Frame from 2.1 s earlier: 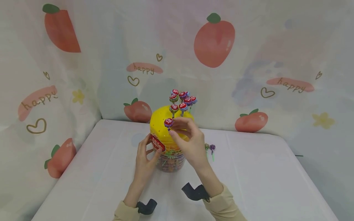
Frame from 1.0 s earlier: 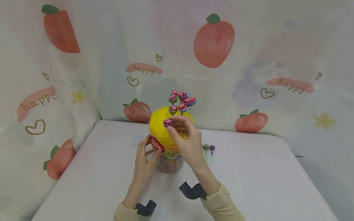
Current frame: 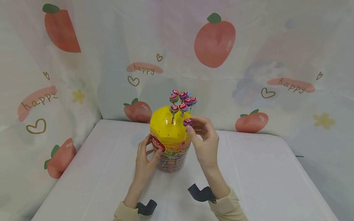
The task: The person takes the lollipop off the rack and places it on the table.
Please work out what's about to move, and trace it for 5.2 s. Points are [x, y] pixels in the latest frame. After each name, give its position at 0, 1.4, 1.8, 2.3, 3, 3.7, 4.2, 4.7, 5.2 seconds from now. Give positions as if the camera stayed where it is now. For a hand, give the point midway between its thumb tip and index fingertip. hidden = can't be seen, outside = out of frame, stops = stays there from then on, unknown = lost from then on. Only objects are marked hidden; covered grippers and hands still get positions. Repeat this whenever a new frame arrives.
purple lollipop with yellow stick: [188, 123] [214, 137] [217, 141] [218, 144] [219, 146] [218, 147] stops
right hand: [196, 122] [220, 137] [223, 140] [225, 143] [226, 145] [225, 146] [225, 147] [227, 146] [225, 140]

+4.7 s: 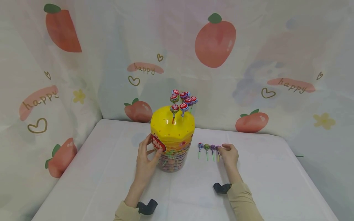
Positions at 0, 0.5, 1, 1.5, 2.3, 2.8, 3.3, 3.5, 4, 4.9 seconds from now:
right hand: [227, 146] [225, 140] [222, 131] [219, 123] [205, 115] [195, 113] [192, 111] [191, 111] [191, 110] [193, 108]

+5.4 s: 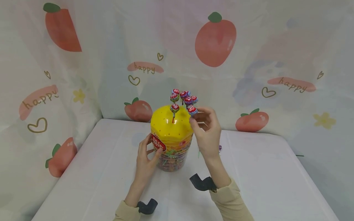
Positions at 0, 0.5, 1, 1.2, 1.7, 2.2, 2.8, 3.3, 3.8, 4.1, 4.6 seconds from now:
blue lollipop with yellow stick: [192, 111] [204, 122] [215, 131] [219, 132] [225, 134] [228, 138] [228, 143] [226, 146] stops
right hand: [200, 114] [211, 125] [221, 133] [225, 134] [231, 137] [234, 141] [235, 146] [233, 149] stops

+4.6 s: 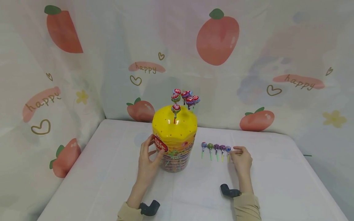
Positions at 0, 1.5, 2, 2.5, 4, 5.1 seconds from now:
green lollipop with red stick: [176, 109] [176, 109] [176, 109] [176, 109] [176, 108] [194, 117]
right hand: [239, 149] [218, 134] [206, 125] [198, 119] [181, 109] [199, 118]

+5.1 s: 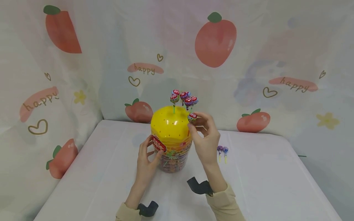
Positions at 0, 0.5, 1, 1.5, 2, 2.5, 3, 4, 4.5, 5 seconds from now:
green lollipop with red stick: [192, 117] [204, 129] [213, 133] [222, 135] [233, 140] [235, 144] [235, 146] [231, 149] stops
right hand: [198, 118] [209, 130] [217, 134] [227, 136] [239, 141] [241, 145] [240, 148] [239, 150] [240, 148] [237, 143]

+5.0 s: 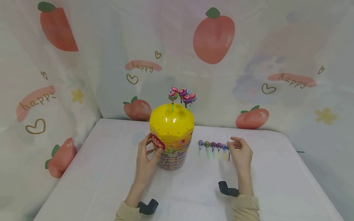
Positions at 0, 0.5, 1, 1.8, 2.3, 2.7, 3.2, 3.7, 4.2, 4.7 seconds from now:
purple lollipop with red logo: [186, 98] [186, 98] [186, 98] [186, 98] [187, 99] [186, 98] [188, 97] [192, 99] [201, 115] [205, 133]
right hand: [236, 140] [220, 135] [211, 125] [201, 106] [194, 101] [193, 101] [194, 99] [198, 101] [207, 116] [210, 134]

